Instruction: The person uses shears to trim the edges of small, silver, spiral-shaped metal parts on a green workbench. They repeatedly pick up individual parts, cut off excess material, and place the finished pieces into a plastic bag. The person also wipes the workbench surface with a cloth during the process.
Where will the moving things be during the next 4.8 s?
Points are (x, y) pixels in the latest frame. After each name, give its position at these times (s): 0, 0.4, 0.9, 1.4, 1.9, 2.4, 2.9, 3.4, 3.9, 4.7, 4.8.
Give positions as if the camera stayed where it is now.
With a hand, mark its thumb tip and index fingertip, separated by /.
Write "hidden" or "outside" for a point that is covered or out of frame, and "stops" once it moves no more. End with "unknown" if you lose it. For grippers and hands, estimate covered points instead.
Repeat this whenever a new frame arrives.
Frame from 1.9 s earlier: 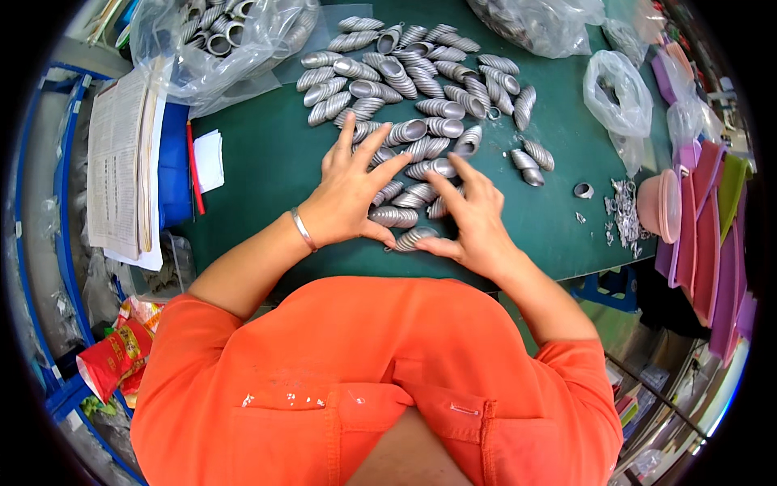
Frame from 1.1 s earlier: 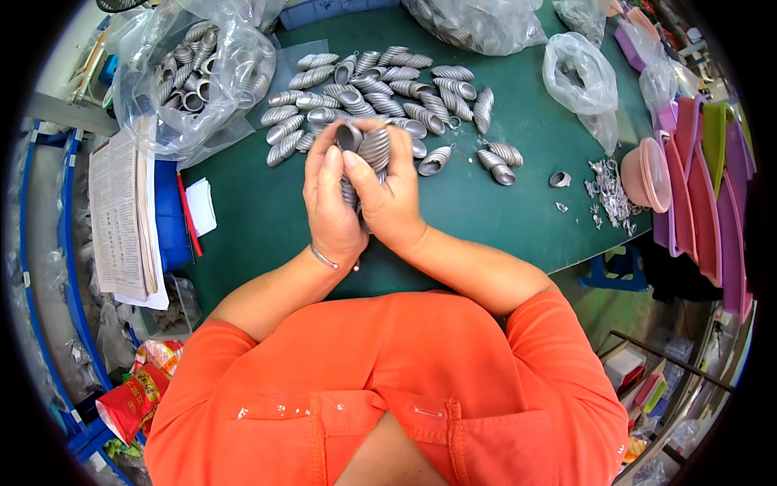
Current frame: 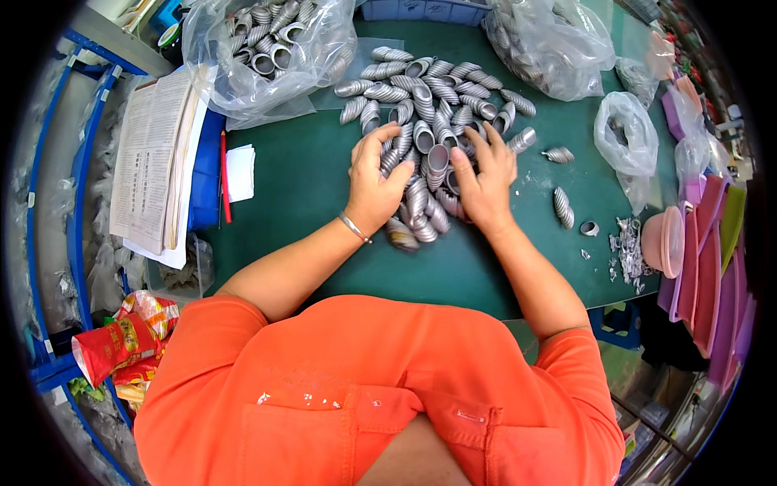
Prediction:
pile of silver spiral metal parts: (427, 128) (428, 128) (440, 109) (438, 97) (434, 119) (434, 119) (431, 113) (440, 108) stops
handful of silver spiral metal parts: (427, 176) (419, 182) (434, 180) (439, 142) hidden hidden hidden hidden hidden hidden hidden
silver spiral metal part: hidden hidden hidden hidden hidden hidden (420, 167) (434, 193) (430, 193) (420, 212) (421, 220)
left hand: (409, 163)/(399, 133) (410, 146)/(408, 124) (429, 145)/(444, 126) (424, 123)/(445, 107) (362, 262)/(364, 213) (369, 146)/(363, 113) (412, 184)/(412, 155) (439, 196)/(428, 195) (432, 176)/(416, 190) (427, 172)/(408, 190) (429, 178)/(409, 194)
right hand: (448, 156)/(467, 133) (435, 162)/(467, 132) (444, 144)/(440, 125) (460, 145)/(459, 99) (433, 277)/(435, 220) (482, 172)/(493, 177) (451, 189)/(450, 156) (428, 213)/(433, 174) (421, 207)/(440, 193) (402, 236)/(408, 232) (406, 242)/(409, 236)

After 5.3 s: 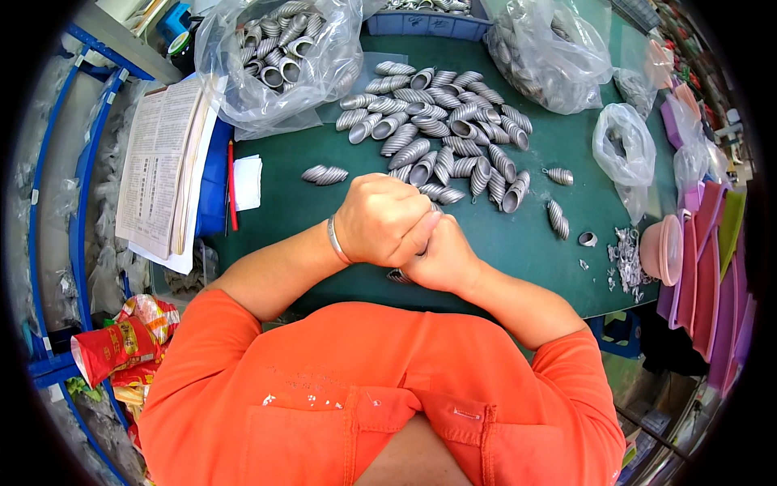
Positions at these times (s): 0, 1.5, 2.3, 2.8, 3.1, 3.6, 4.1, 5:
silver spiral metal part: (425, 237) (490, 232) (452, 203) (444, 195) (456, 213) (446, 204) (457, 220) hidden
left hand: (430, 216)/(407, 220) (420, 192)/(422, 178) (446, 208)/(444, 189) (436, 203)/(434, 171) (444, 228)/(442, 181) (436, 210)/(438, 191) (442, 229)/(445, 189) (327, 185)/(324, 162)
right hand: (395, 248)/(401, 242) (436, 233)/(461, 233) (443, 213)/(458, 185) (460, 210)/(455, 187) (460, 225)/(462, 195) (456, 222)/(462, 194) (469, 219)/(464, 199) (478, 212)/(479, 203)

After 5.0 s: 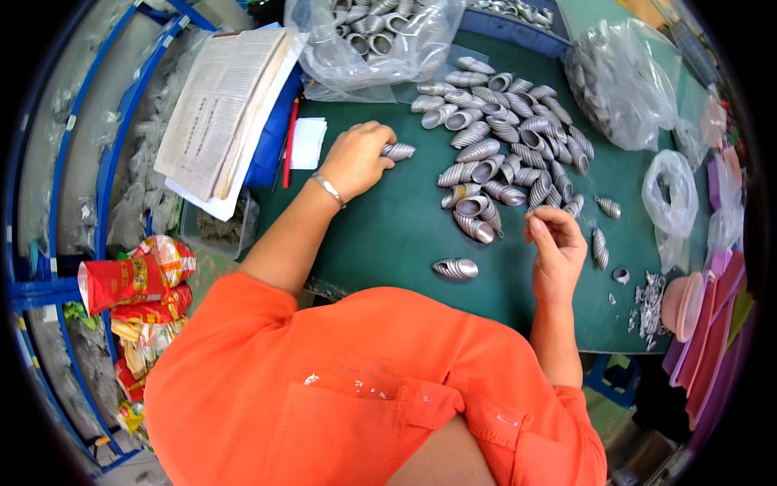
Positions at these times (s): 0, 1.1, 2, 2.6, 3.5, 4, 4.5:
silver spiral metal part: hidden (493, 208) (484, 203) (492, 219) (520, 198) hidden hidden
left hand: (388, 162)/(390, 139) (488, 222)/(497, 186) (475, 219)/(486, 183) (479, 230)/(489, 199) (477, 180)/(476, 208) (457, 205)/(463, 185) (488, 197)/(490, 160)
right hand: (533, 221)/(536, 213) (506, 222)/(505, 199) (646, 192)/(647, 182) (497, 235)/(506, 207) (542, 197)/(527, 208) (534, 183)/(530, 163) (500, 192)/(510, 165)

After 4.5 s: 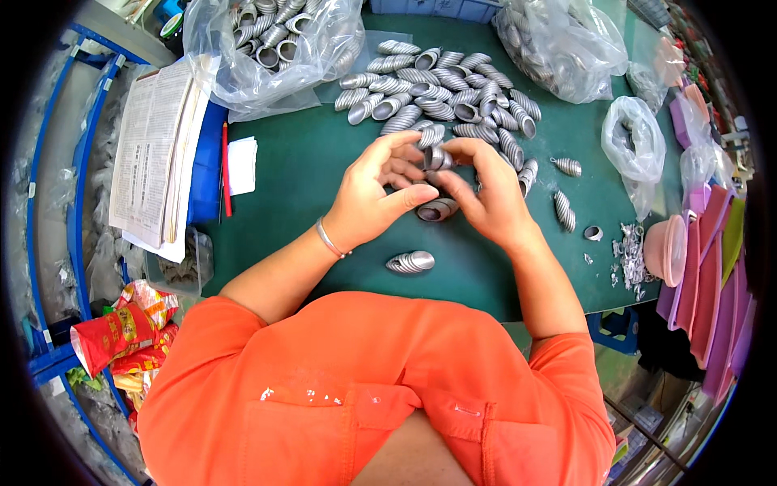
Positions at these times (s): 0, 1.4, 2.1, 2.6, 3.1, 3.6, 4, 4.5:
silver spiral metal part: (410, 262) (410, 262) (415, 220) (426, 225) (435, 214) (448, 177) (442, 183) (440, 188)
left hand: (428, 187)/(424, 147) (416, 281)/(412, 239) (418, 232)/(414, 210) (424, 224)/(439, 243) (435, 186)/(438, 216) (439, 181)/(434, 165) (448, 201)/(446, 166) (441, 196)/(428, 183)
right hand: (443, 179)/(447, 148) (511, 161)/(494, 154) (428, 249)/(427, 207) (422, 232)/(426, 229) (435, 200)/(434, 207) (444, 200)/(458, 172) (442, 192)/(443, 163) (446, 203)/(444, 173)

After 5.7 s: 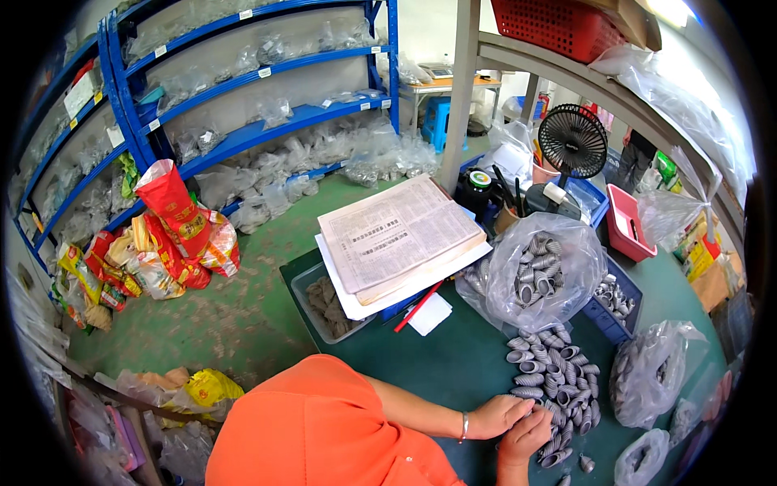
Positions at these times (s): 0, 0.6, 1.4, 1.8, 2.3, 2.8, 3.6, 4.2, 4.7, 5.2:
silver spiral metal part: hidden (519, 415) hidden hidden hidden hidden (483, 449) hidden hidden hidden
handful of silver spiral metal parts: hidden hidden hidden hidden hidden hidden (525, 421) (499, 437) (516, 421) (590, 405)
left hand: (533, 403)/(523, 415) (529, 395)/(519, 405) (516, 428)/(499, 423) (508, 439)/(498, 426) (504, 434)/(498, 423) (506, 434)/(497, 426) (498, 441)/(487, 436) (476, 438)/(516, 421) (517, 396)/(528, 392) (586, 382)/(601, 370)
right hand: (538, 408)/(529, 414) (513, 419)/(526, 403) (534, 406)/(497, 428) (499, 447)/(481, 452) (480, 441)/(478, 438) (490, 433)/(497, 433) (474, 446)/(481, 446) (475, 458)/(512, 427) (510, 412)/(525, 406) (569, 400)/(594, 386)

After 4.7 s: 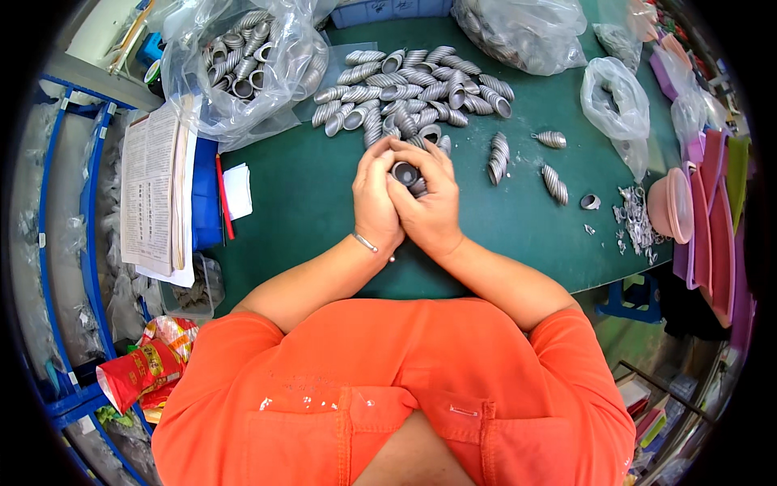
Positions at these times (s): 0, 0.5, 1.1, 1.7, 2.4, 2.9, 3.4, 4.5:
pile of silver spiral metal parts: (413, 92) (413, 92) (413, 92) (413, 92) (413, 92) (408, 103) (411, 104) (417, 110)
handful of silver spiral metal parts: (408, 177) (442, 88) hidden hidden hidden hidden hidden hidden
silver spiral metal part: hidden hidden (448, 207) (437, 225) (521, 119) hidden hidden hidden
left hand: (380, 155)/(393, 138) (402, 71)/(414, 40) (392, 206)/(389, 181) (428, 239)/(431, 213) (375, 187)/(369, 160) (402, 191)/(364, 114) (408, 171)/(391, 126) (413, 193)/(378, 134)
right hand: (389, 178)/(398, 156) (409, 110)/(411, 64) (463, 207)/(474, 189) (446, 234)/(453, 216) (478, 132)/(489, 103) (400, 146)/(403, 98) (409, 145)/(406, 114) (436, 74)/(437, 63)

